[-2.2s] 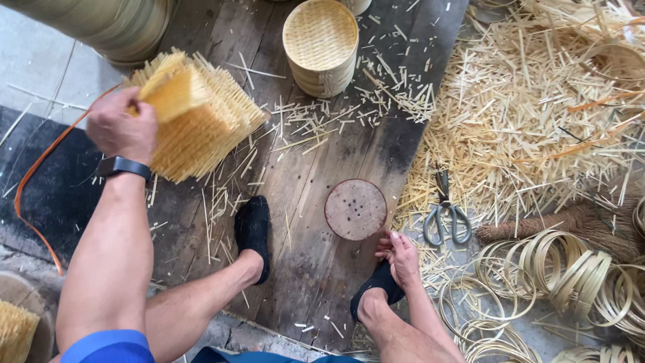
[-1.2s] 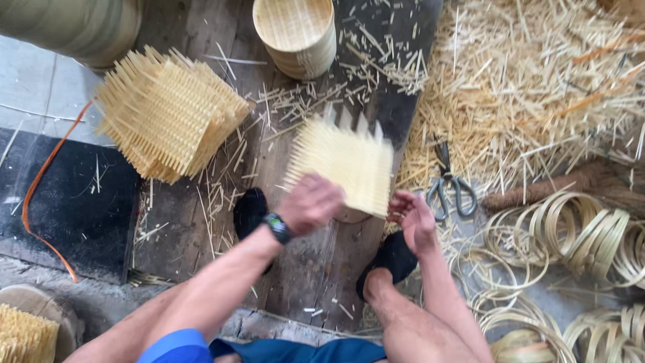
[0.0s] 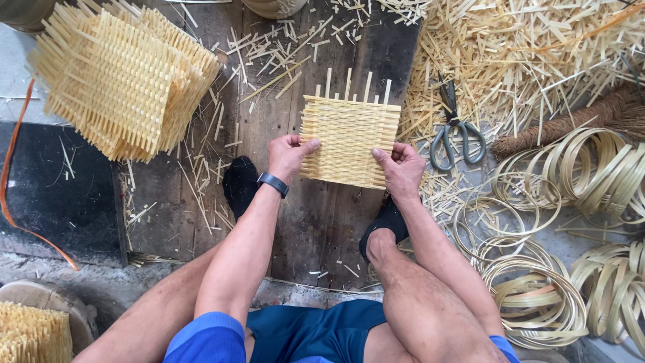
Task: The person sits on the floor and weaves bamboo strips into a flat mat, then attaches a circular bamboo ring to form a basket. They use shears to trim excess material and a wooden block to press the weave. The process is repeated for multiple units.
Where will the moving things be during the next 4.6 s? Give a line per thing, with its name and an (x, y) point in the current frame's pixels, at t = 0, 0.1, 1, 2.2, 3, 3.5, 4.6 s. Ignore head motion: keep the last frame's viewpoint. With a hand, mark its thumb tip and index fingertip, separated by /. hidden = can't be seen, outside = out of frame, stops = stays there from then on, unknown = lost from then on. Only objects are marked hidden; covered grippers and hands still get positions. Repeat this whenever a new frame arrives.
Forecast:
thin bamboo ring: hidden hidden hidden (428, 272) (364, 147) (359, 168) (357, 138)
left hand: (318, 142)/(311, 142) (313, 141)/(291, 138) (338, 177)/(333, 179) (385, 166)/(395, 201) (284, 126)/(299, 149) (303, 110)/(305, 138) (320, 137)/(316, 128)
right hand: (376, 150)/(383, 145) (376, 150)/(384, 145) (378, 150)/(384, 145) (418, 217)/(429, 214) (453, 136)/(413, 139) (413, 139)/(394, 169) (394, 141)/(400, 137)

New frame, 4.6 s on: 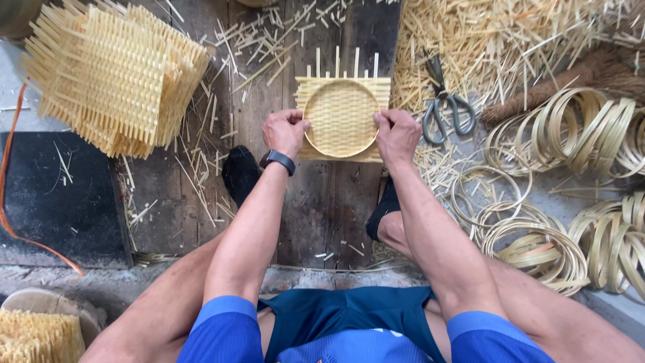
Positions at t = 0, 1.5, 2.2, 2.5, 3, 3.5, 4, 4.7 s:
woven bamboo mat: (342, 117) (342, 117) (353, 106) (350, 108) (352, 102) (339, 112) stops
left hand: (306, 121)/(301, 113) (304, 122)/(298, 117) (340, 74)/(339, 72) (336, 76)/(336, 76) (332, 74)/(335, 76) (336, 76)/(333, 79) (336, 81)/(333, 84) (308, 107)/(302, 107)
right hand: (377, 115)/(382, 112) (374, 119)/(379, 113) (341, 145)/(337, 157) (340, 148)/(339, 159) (345, 123)/(348, 132) (347, 72)/(348, 74) (356, 74)/(356, 93) (308, 81)/(326, 82)

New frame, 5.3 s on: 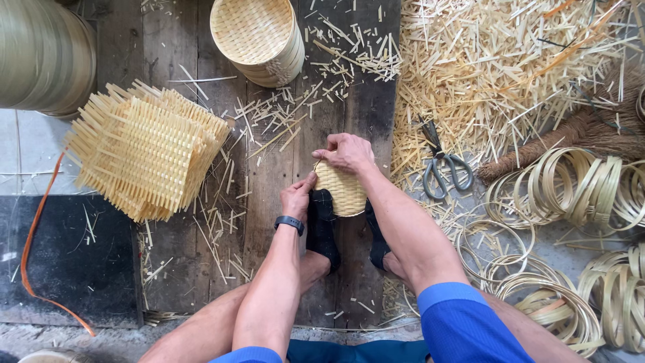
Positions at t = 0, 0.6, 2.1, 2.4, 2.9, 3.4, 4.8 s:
woven bamboo mat: (342, 189) (326, 195) hidden hidden hidden hidden hidden
thin bamboo ring: (342, 187) (342, 193) (351, 186) (360, 178) (357, 177) (363, 179) (361, 186)
round wooden mold with block handle: hidden (345, 182) (351, 187) (363, 179) (358, 178) (364, 181) (364, 187)
metal shears: (440, 157) (440, 157) (440, 157) (432, 164) (415, 190) (408, 181) (410, 181)
left hand: (313, 176)/(315, 180) (292, 185)/(286, 177) (354, 197)/(322, 182) (366, 200)/(353, 164) (379, 195)/(354, 166) (376, 201)/(368, 168) (363, 209)/(359, 170)
right hand: (314, 156)/(333, 155) (350, 209)/(346, 201) (401, 167)/(417, 155) (433, 193)/(450, 175) (413, 202)/(433, 192) (413, 191)/(430, 184) (416, 194)/(436, 180)

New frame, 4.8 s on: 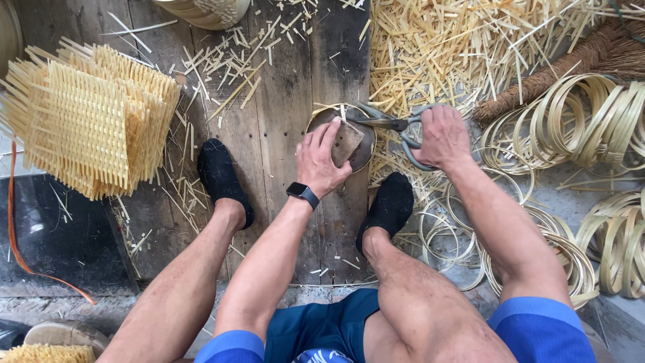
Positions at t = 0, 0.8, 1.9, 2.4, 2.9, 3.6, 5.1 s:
round wooden mold with block handle: (344, 139) (338, 138) (332, 134) (332, 135) (335, 138) (340, 147) (344, 145)
metal shears: (402, 126) (394, 123) (390, 119) (392, 118) (386, 113) (443, 92) (443, 92)
left hand: (345, 164)/(336, 119) (333, 164)/(337, 120) (356, 153)/(328, 110) (344, 164)/(343, 117) (334, 170)/(354, 129) (329, 117)/(325, 112) (332, 168)/(333, 177)
right hand: (409, 141)/(432, 123) (420, 128)/(427, 126) (404, 132)/(420, 121) (401, 141)/(421, 124) (395, 140)/(417, 124) (384, 137)/(393, 125) (368, 160)/(367, 163)

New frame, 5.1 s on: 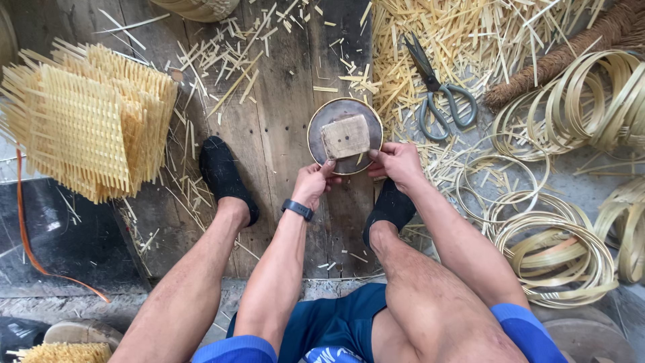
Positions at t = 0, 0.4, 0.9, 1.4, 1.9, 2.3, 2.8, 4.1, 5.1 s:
woven bamboo mat: hidden hidden hidden hidden (332, 133) (314, 131) (312, 106) outside outside
thin bamboo ring: (345, 136) (342, 135) (348, 123) (354, 127) (332, 133) (311, 131) (312, 106) outside outside
round wooden mold with block handle: (345, 136) (343, 134) (356, 132) (361, 131) (364, 141) (438, 117) (435, 123) (432, 117) (327, 117)
woven bamboo mat: (66, 124) (66, 124) (66, 124) (66, 124) (66, 124) (66, 124) (66, 124) (66, 124) (33, 116)
left hand: (333, 160)/(335, 169) (329, 156)/(332, 163) (343, 123)/(339, 113) (346, 116)/(342, 112) (303, 109)/(310, 136) (288, 112)/(274, 105) (310, 158)/(319, 140) outside (56, 133)/(47, 130)
right hand: (370, 151)/(369, 154) (372, 145)/(370, 145) (344, 150)/(364, 131) (351, 145)/(372, 130) (370, 148)/(384, 139) (419, 134)/(455, 103) (417, 131)/(448, 106) (417, 132)/(458, 95) (365, 129)/(364, 133)

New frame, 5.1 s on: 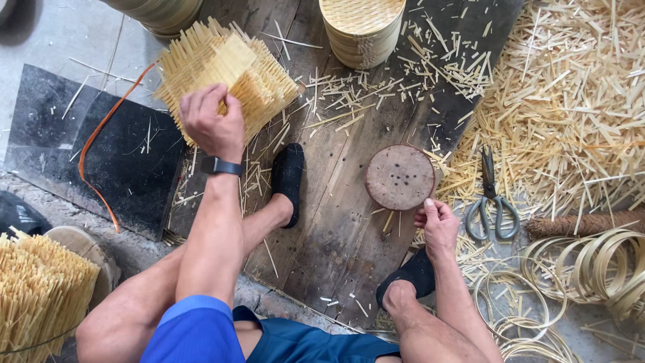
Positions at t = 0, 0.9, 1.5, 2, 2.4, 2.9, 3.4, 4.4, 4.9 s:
woven bamboo mat: (220, 73) (401, 181) (401, 181) (406, 182) (407, 181) (416, 177) stops
thin bamboo ring: hidden hidden hidden hidden hidden (579, 272) (484, 312) (445, 256) (414, 247)
left hand: (228, 91)/(226, 86) (363, 178)/(358, 170) (385, 214)/(378, 214) (385, 215)/(379, 214) (384, 214)/(384, 215) (428, 260)/(424, 255) (459, 223)/(468, 248) (443, 240)/(447, 216) (396, 186)/(405, 183)
right hand: (429, 200)/(424, 203) (425, 201)/(432, 200) (423, 198)/(432, 199) (427, 199)/(435, 200) (507, 241)/(511, 242) (574, 281)/(577, 279) (482, 268)/(500, 269) (480, 210)/(467, 222) (420, 222)/(416, 224)

